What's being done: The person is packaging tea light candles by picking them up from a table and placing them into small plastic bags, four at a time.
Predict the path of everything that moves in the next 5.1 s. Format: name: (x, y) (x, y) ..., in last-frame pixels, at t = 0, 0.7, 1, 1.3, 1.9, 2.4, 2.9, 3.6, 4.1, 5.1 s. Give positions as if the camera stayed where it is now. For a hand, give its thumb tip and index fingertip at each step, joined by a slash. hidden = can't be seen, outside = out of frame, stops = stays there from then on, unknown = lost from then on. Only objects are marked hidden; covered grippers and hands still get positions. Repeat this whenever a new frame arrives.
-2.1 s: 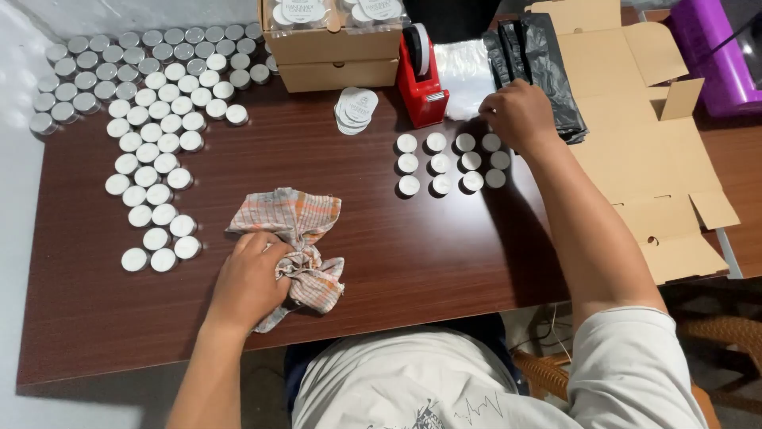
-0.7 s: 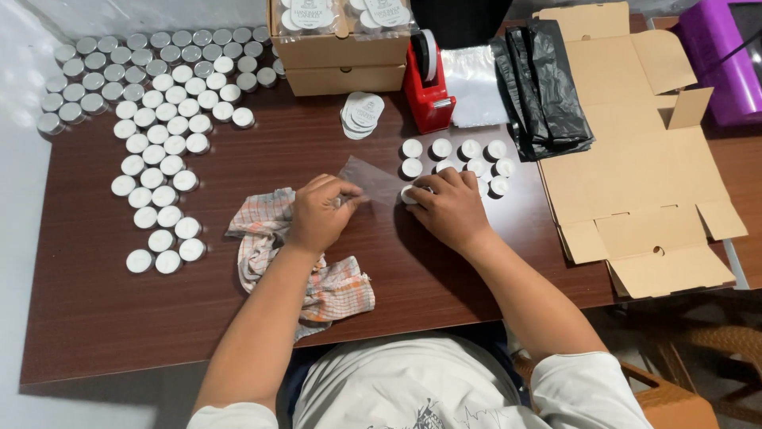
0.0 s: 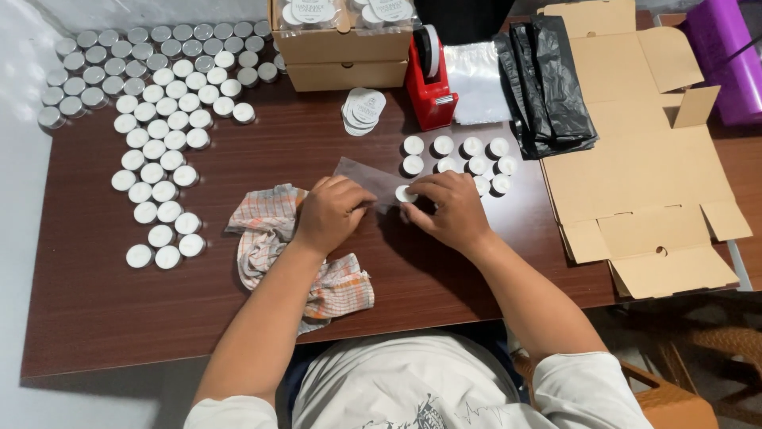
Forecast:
small clear plastic bag: (369, 184) (364, 189) (365, 190) (365, 190) (360, 189) (358, 189) (354, 186) stops
white tea light candle: (405, 193) (386, 196) (386, 197) (385, 197) (378, 192) (375, 189) (375, 189) (374, 189) (373, 190) (365, 177)
white tea light candle: (413, 164) (412, 164) (414, 181) (417, 191) (384, 213) hidden hidden hidden hidden hidden
white tea light candle: (446, 166) (446, 166) (446, 166) (446, 166) (446, 166) (447, 166) (426, 178) (398, 191) (391, 216) (380, 189)
left hand: (367, 204)/(372, 200) (379, 225)/(382, 210) (380, 224)/(381, 211) (376, 224)/(380, 213) (377, 227)/(380, 213) (386, 233)/(374, 216) (385, 224)/(372, 213) (379, 216)/(373, 213) stops
right hand: (403, 204)/(408, 193) (417, 187)/(412, 172) (420, 195)/(420, 187) (419, 205)/(424, 197) (396, 223)/(395, 214) (413, 199)/(416, 181) (427, 191)/(422, 180) (406, 205)/(400, 191) (391, 227)/(393, 216) (429, 197)/(435, 184)

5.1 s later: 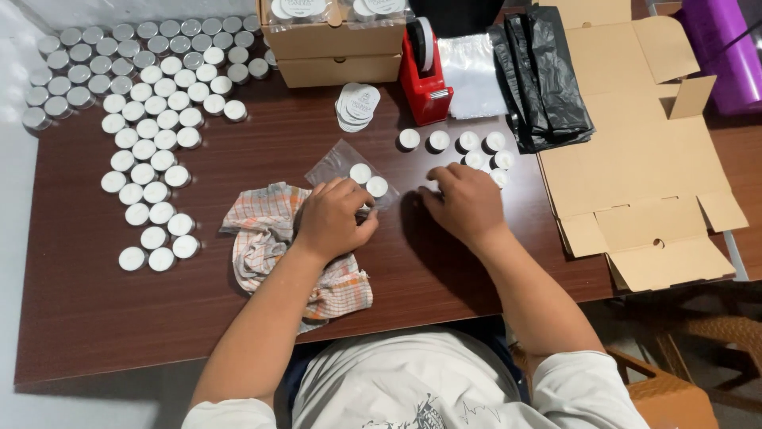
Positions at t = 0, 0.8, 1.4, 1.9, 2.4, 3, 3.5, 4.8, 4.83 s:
small clear plastic bag: (351, 178) (351, 177) (353, 177) (362, 177) (368, 175) (373, 176) (373, 177) (372, 184) (372, 183)
white tea light candle: (361, 174) (360, 174) (362, 173) (368, 174) (373, 165) stops
white tea light candle: hidden hidden hidden (350, 185) (355, 176) (356, 169) stops
white tea light candle: hidden (412, 200) (386, 206) (368, 194) (371, 190) (371, 184) (369, 183) (360, 186) (361, 186)
left hand: (371, 211)/(368, 207) (366, 216)/(362, 214) (373, 211)/(371, 210) (386, 222)/(386, 220) (387, 225)/(385, 222) (386, 224)/(383, 222) (384, 225)/(380, 221) (375, 219)/(379, 213) (375, 218)/(378, 213)
right hand: (426, 193)/(432, 180) (411, 211)/(410, 192) (386, 219)/(386, 205) (391, 203)/(396, 192) (393, 201)/(396, 187) (403, 202)/(404, 180) (408, 203)/(396, 179) (370, 136)/(368, 118) (367, 133)/(364, 109)

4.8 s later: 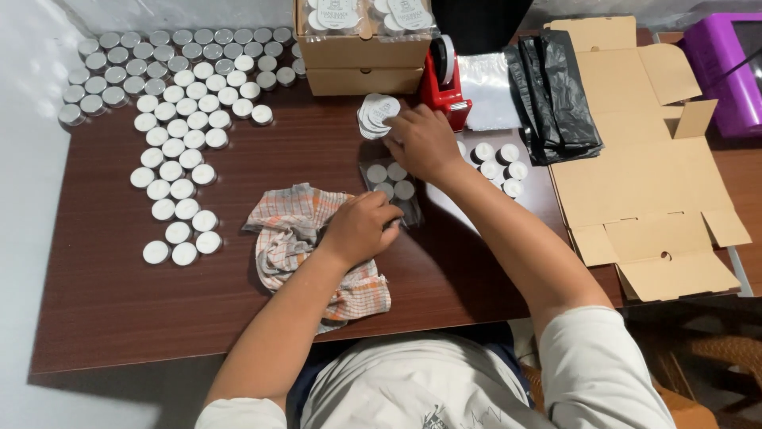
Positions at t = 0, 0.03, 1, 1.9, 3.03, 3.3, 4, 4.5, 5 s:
small clear plastic bag: (392, 189) (392, 189) (394, 187) (395, 191) (399, 192) (399, 187) (414, 205) (411, 213) (413, 216)
white printed paper label: (382, 112) (381, 112) (417, 175) (395, 206) (399, 181) (397, 177) hidden hidden hidden
left hand: (394, 223)/(397, 218) (394, 223)/(397, 218) (387, 225)/(387, 215) (404, 229)/(393, 195) (392, 227)/(385, 174) (398, 230)/(403, 218) (399, 201)/(400, 200) (395, 194)/(390, 192) (403, 198)/(398, 199)
right hand: (391, 144)/(390, 127) (387, 142)/(385, 120) (432, 176)/(424, 179) (402, 218)/(410, 220) (413, 205)/(413, 179) (434, 210)/(424, 181) (427, 207)/(430, 195) (421, 219)/(432, 180) (431, 209)/(435, 197)

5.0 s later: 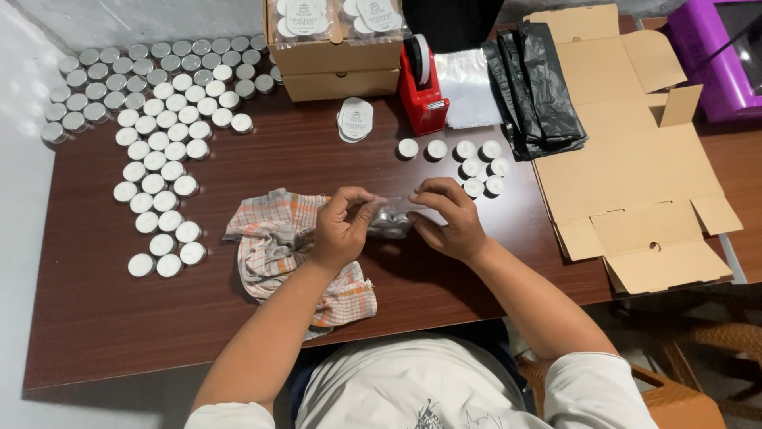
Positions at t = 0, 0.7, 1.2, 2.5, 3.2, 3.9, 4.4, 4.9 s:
small clear plastic bag: (391, 217) (390, 217) (389, 218) (393, 234) (392, 237) (390, 222) stops
left hand: (379, 199)/(375, 200) (376, 195)/(373, 195) (380, 200)/(378, 193) (373, 233)/(373, 231) (385, 257)/(374, 235) (387, 241)/(382, 219) stops
right hand: (410, 209)/(411, 197) (410, 207)/(426, 179) (410, 202)/(411, 188) (420, 217)/(415, 215) (410, 236)/(401, 221) (412, 212)/(405, 210) (407, 223)/(401, 220) (450, 108)/(448, 98)

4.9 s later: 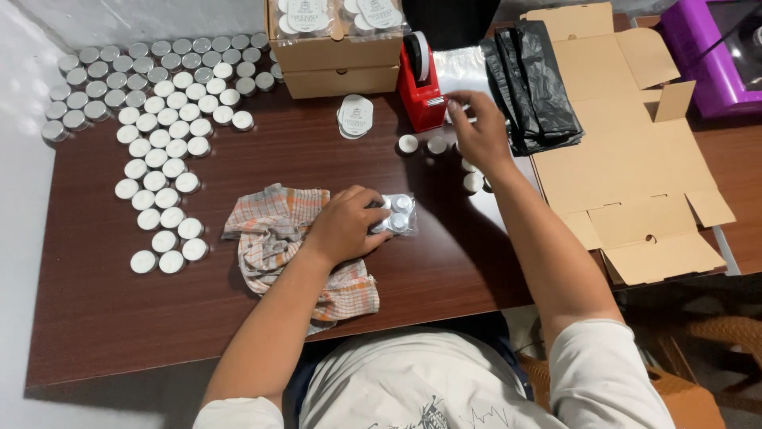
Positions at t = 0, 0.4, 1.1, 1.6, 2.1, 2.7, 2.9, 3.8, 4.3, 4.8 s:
small clear plastic bag: (394, 214) (392, 214) (393, 213) (391, 209) (388, 209) (392, 209) (394, 209) (395, 189) (387, 203) (395, 208)
piece of clear tape: hidden (430, 93) (441, 109) (394, 205) (389, 207) (392, 211) hidden hidden hidden hidden
left hand: (387, 234)/(386, 217) (389, 237)/(386, 217) (389, 234)/(386, 215) (390, 228)/(384, 209) (378, 227)/(380, 208) (389, 227)/(382, 208) (394, 228)/(382, 208) (410, 217)/(378, 174) (365, 181)/(380, 184) (373, 183)/(387, 178)
right hand: (451, 104)/(448, 94) (435, 83)/(427, 99) (441, 116)/(444, 118) (396, 205)/(399, 209) (394, 202)/(403, 206) (403, 208)/(427, 218) (410, 227)/(436, 229) (408, 193)/(414, 186) (412, 186)/(407, 178) (413, 186)/(398, 183)

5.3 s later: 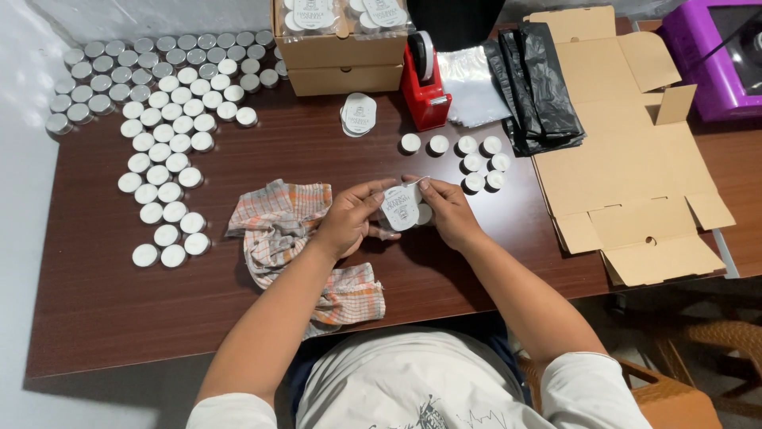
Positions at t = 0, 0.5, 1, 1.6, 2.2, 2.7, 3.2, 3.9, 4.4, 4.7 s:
small clear plastic bag: (404, 206) (401, 204) (404, 207) (401, 205) (394, 205) (398, 191) (391, 200) (388, 198) (392, 205) (393, 204)
right hand: (420, 179)/(403, 179) (418, 184)/(403, 178) (419, 185)/(404, 176) (416, 188)/(402, 174) (404, 208)/(410, 163) (408, 199)/(415, 190) (403, 201)/(400, 193) (407, 207)/(402, 187) (403, 211)/(400, 201) (403, 209)/(401, 200)

